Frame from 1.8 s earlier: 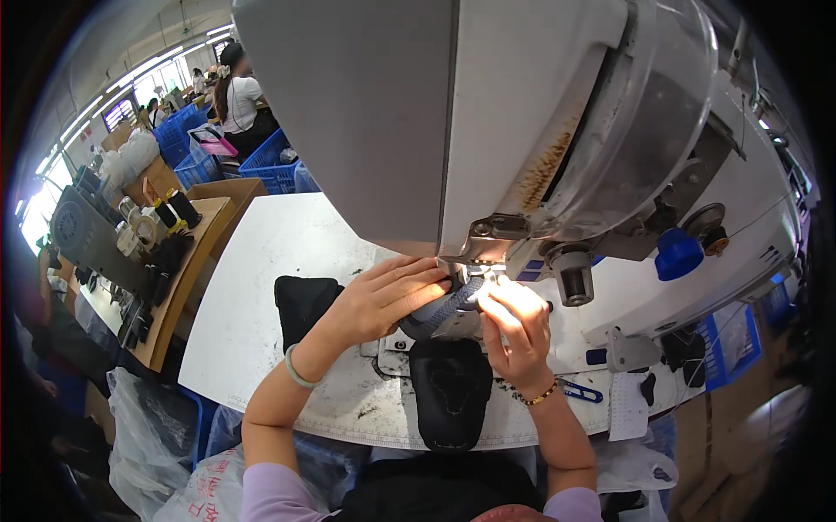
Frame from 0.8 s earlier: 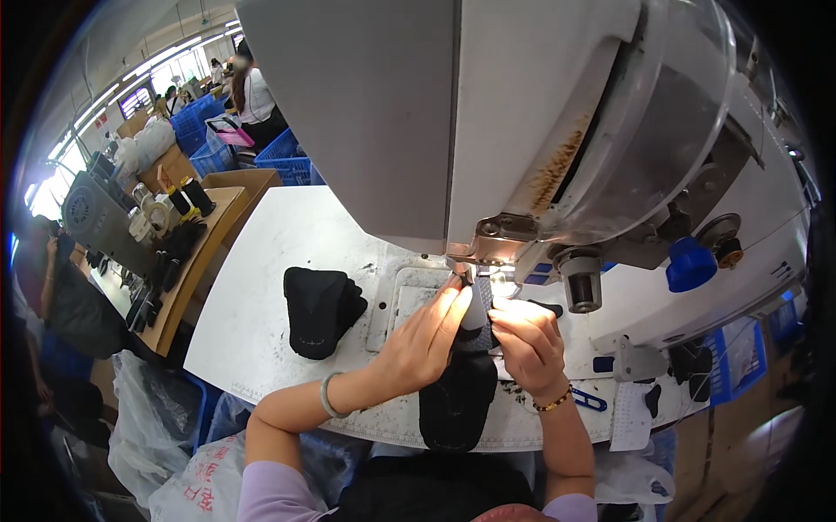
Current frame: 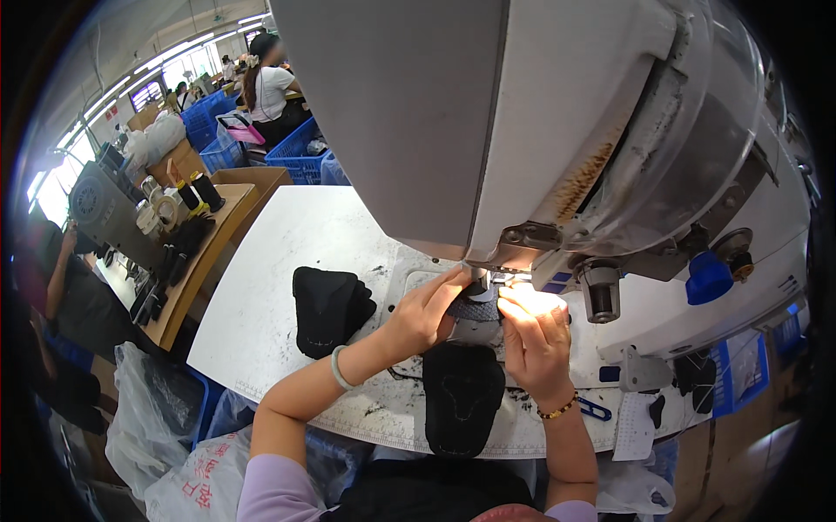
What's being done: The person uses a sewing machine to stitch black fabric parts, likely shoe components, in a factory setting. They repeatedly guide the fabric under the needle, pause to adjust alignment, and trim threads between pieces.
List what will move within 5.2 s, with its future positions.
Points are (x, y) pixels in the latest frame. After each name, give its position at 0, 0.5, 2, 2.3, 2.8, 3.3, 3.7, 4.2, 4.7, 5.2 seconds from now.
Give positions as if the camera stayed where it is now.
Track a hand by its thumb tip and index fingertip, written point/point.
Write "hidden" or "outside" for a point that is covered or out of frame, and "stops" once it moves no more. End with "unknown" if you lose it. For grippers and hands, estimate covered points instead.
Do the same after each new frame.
black mesh shoe tongue: (475, 303) (479, 293) (458, 320) (472, 324) (485, 330) (480, 320) (472, 312) (473, 306) (416, 282) (325, 311)
left hand: (447, 305)/(465, 271) (443, 300)/(462, 267) (450, 306)/(461, 282) (465, 315)/(469, 291) (485, 325)/(479, 303) (476, 306)/(472, 283) (459, 285)/(468, 278) (459, 279)/(467, 270) (401, 262)/(406, 253) (315, 295)/(307, 290)
right hand: (506, 319)/(501, 303) (501, 321)/(504, 310) (485, 340)/(473, 331) (499, 345)/(496, 326) (518, 331)/(523, 317) (524, 327)/(517, 314) (526, 334)/(508, 317) (521, 328)/(512, 312) (557, 310)/(550, 302) (579, 300)/(572, 288)

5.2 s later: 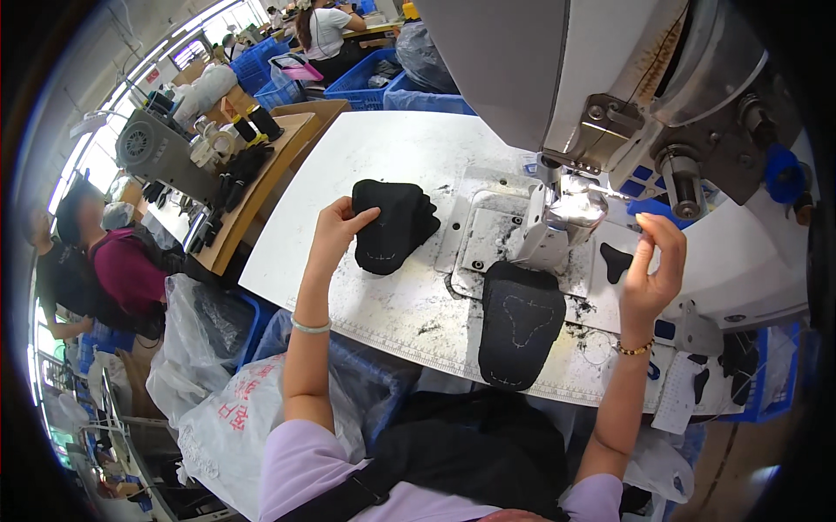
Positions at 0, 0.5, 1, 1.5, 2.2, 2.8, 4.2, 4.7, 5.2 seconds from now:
black mesh shoe tongue: (521, 326) (521, 326) (524, 331) (524, 324) (535, 291) (538, 286) (551, 228) (555, 225) (547, 221)
small black triangular patch: (615, 262) (614, 262) (620, 268) (618, 263) (541, 280) (541, 274) (531, 207) stops
left hand: (377, 210)/(369, 207) (360, 198)/(345, 176) (511, 313)/(517, 274) (509, 305)/(503, 289) (536, 288)/(543, 273) (538, 274)/(542, 278) (528, 188)/(535, 180) (532, 196)/(539, 197) (530, 186)/(540, 175)
right hand: (647, 235)/(642, 219) (615, 275)/(623, 254) (615, 279)/(631, 258) (631, 267)/(633, 263) (559, 284)/(572, 290) (560, 276)/(570, 285) (551, 260)/(555, 220) (556, 265)/(557, 224) (564, 262)/(552, 225)

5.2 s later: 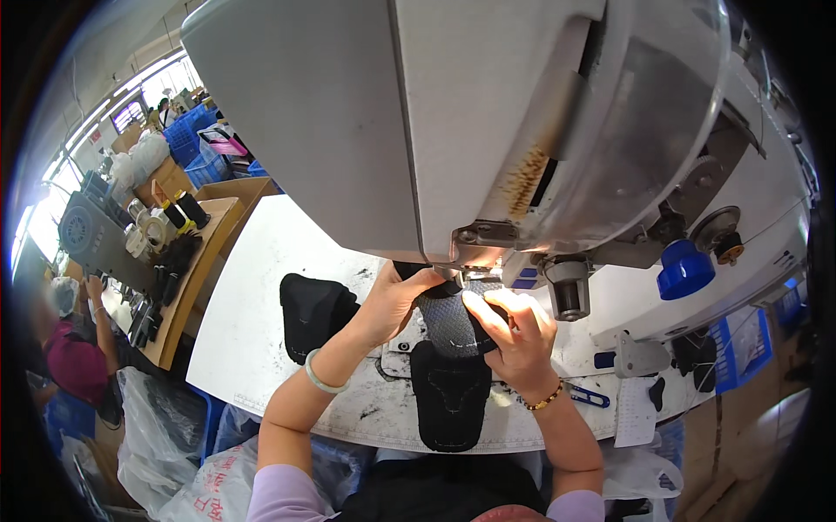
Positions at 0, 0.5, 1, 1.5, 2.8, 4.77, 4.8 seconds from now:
black mesh shoe tongue: (452, 313) (451, 302) (449, 304) (446, 304) (441, 300) (447, 310) (445, 309)
small black triangular patch: (441, 287) (434, 281) (423, 287) (423, 298) (434, 304) (456, 310) (454, 310)
left hand: (439, 270)/(448, 256) (435, 275)/(444, 265) (437, 284)/(447, 281) (438, 295)/(445, 298) (437, 285)/(444, 275) (447, 295)/(450, 287) (447, 295)/(450, 287)
right hand: (485, 332)/(465, 304) (507, 330)/(486, 309) (486, 324)/(475, 315) (517, 314)/(499, 300) (807, 259)/(799, 256) (502, 321)/(492, 313) (503, 320)/(493, 312)

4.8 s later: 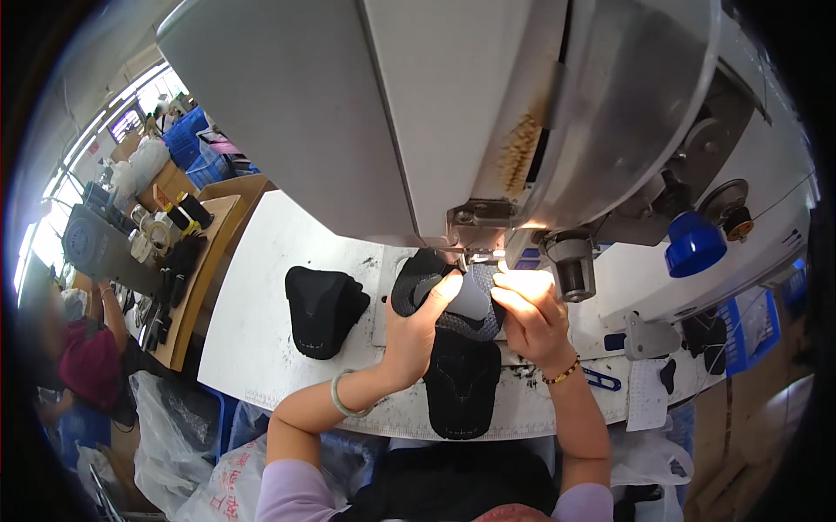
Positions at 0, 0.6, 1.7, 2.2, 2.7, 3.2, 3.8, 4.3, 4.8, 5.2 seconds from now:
black mesh shoe tongue: (451, 295) (444, 289) (456, 290) (456, 285) (461, 282) (468, 277) (465, 279) (458, 297) (475, 309) (472, 299)
left hand: (452, 281)/(454, 272) (383, 293)/(381, 279) (449, 302)/(467, 282) (438, 281)/(450, 268) (434, 283)/(455, 271) (439, 290)/(457, 274) (440, 300)/(451, 274) (432, 310)/(458, 277) (454, 314)/(465, 284) (436, 307)/(461, 276)
right hand: (510, 304)/(499, 296) (489, 315)/(480, 307) (490, 317)/(479, 307) (477, 304)/(468, 287) (476, 307)/(470, 293) (474, 303)/(472, 285) (486, 293)/(486, 279) (474, 311)/(476, 303) (491, 326)/(484, 317) (495, 314)/(489, 305)

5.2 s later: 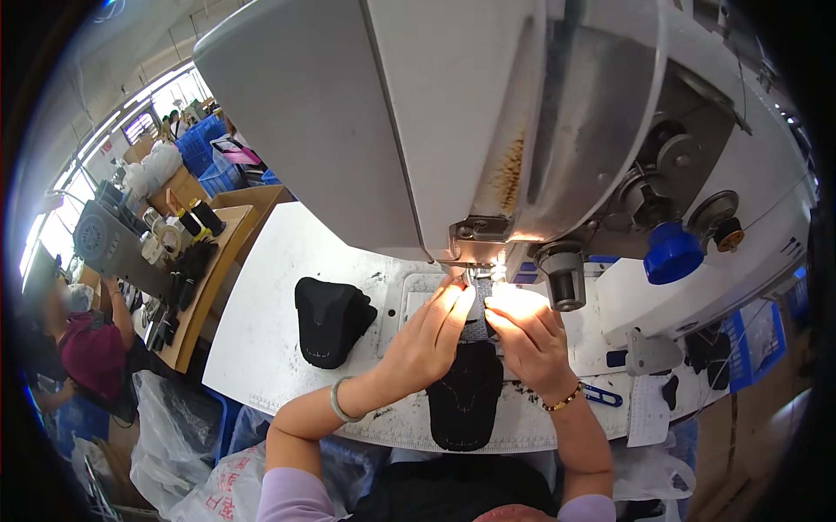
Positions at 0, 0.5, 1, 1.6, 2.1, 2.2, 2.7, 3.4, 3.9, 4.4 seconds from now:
black mesh shoe tongue: (475, 313) (471, 302) (468, 293) (467, 298) (445, 310) (447, 312) (454, 313) (476, 320) (465, 312) (468, 307)
small black triangular patch: hidden hidden hidden hidden (440, 298) (441, 303) (447, 310) (457, 308) (451, 286) (453, 281)
left hand: (441, 321)/(466, 291) (445, 304)/(457, 287) (428, 293)/(450, 276) (436, 306)/(448, 287) (442, 283)/(451, 268) (444, 289)/(453, 270) (451, 295)/(455, 277) (469, 305)/(462, 285) (445, 284)/(454, 276) (443, 281)/(455, 269)
right hand: (498, 329)/(492, 320) (498, 320)/(491, 305) (488, 321)/(485, 305) (487, 312)/(489, 298) (485, 318)/(483, 302) (483, 326)/(476, 313) (491, 334)/(478, 321) (507, 326)/(509, 306) (515, 326)/(491, 312) (515, 323)/(498, 306)

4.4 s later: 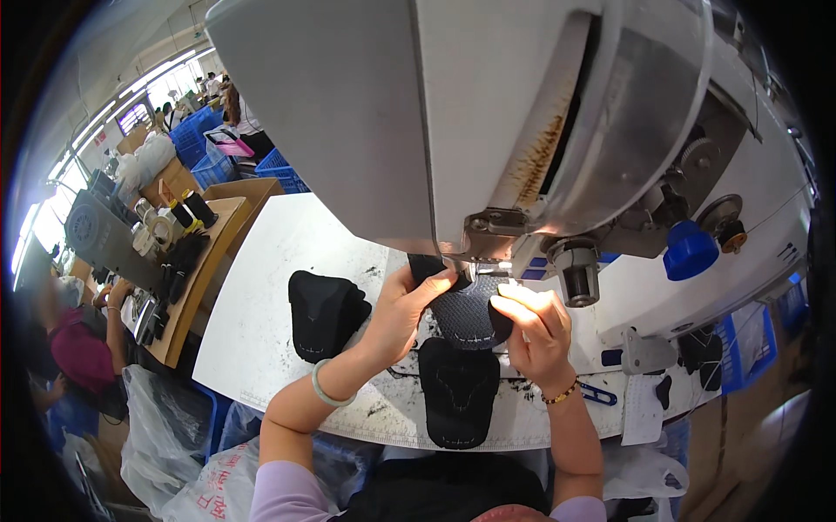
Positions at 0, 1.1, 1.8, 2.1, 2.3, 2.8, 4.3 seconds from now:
black mesh shoe tongue: (466, 303) (323, 312) (364, 316) (373, 309) (363, 307) (357, 333) (317, 353)
small black triangular patch: (451, 277) (322, 299) hidden hidden hidden hidden hidden
stack of black shoe tongues: (328, 315) (328, 315) (370, 321) (379, 314) (366, 313) (357, 340) (310, 366)
pale rubber band: hidden hidden (546, 395) (540, 394) (547, 403) (523, 403) (322, 380)
left hand: (441, 276)/(453, 265) (306, 294)/(303, 297) (374, 323)/(338, 282) (385, 326)/(352, 273) (369, 329)/(344, 275) (359, 366)/(347, 301) (318, 378)/(306, 322)
right hand: (513, 320)/(496, 302) (346, 306)/(334, 283) (411, 347)/(408, 335) (542, 410)/(550, 404) (550, 401)/(553, 398) (530, 386)/(523, 388) (379, 383)/(360, 315)

